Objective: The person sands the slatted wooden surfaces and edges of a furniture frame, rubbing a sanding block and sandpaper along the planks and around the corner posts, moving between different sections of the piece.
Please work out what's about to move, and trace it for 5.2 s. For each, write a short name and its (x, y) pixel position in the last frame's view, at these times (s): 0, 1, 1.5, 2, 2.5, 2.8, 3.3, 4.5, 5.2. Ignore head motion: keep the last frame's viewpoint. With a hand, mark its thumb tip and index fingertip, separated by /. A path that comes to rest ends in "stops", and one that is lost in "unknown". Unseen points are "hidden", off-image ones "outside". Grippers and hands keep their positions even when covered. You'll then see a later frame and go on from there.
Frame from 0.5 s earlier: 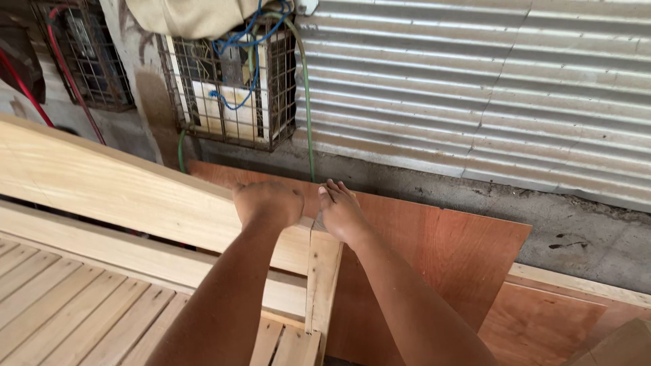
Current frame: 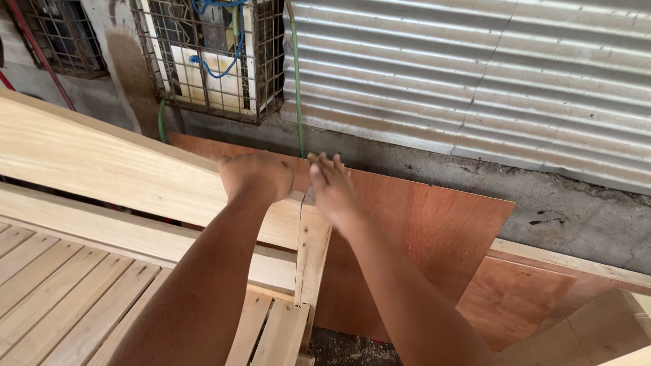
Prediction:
dark folded sandpaper: (317, 160) (320, 169) (303, 179) (297, 182) (300, 181) (301, 183) (306, 182) (315, 181) (306, 181)
left hand: (284, 160)/(265, 178) (280, 158)/(264, 182) (278, 159)/(264, 186) (279, 158)/(261, 182) (279, 156)/(265, 175) (281, 159)/(268, 180) (283, 157)/(268, 180) (281, 157)/(266, 176) (259, 157)/(249, 165)
right hand: (312, 170)/(311, 157) (320, 172)/(319, 173) (310, 176)/(318, 196) (302, 189)/(300, 202) (295, 185)/(294, 191) (299, 187)/(297, 191) (306, 180)/(302, 184) (332, 174)/(338, 178) (321, 180)/(311, 185)

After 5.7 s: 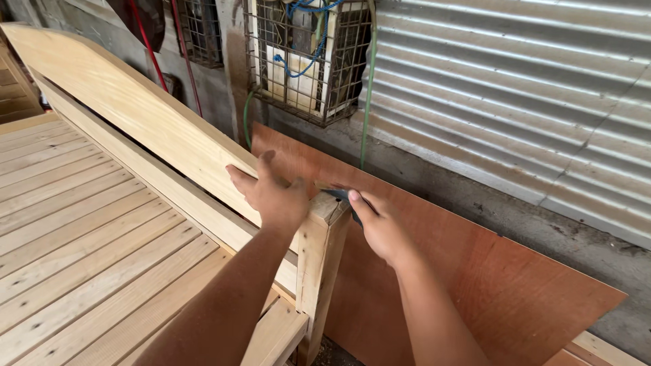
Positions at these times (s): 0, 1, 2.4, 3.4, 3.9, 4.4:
dark folded sandpaper: (340, 194) (335, 184) (321, 180) (336, 191) (326, 190) (324, 182)
right hand: (350, 189)/(339, 189) (345, 181)/(337, 185) (333, 178)/(335, 181) (345, 193)/(346, 196) (336, 195)/(330, 186) (328, 187)/(318, 178)

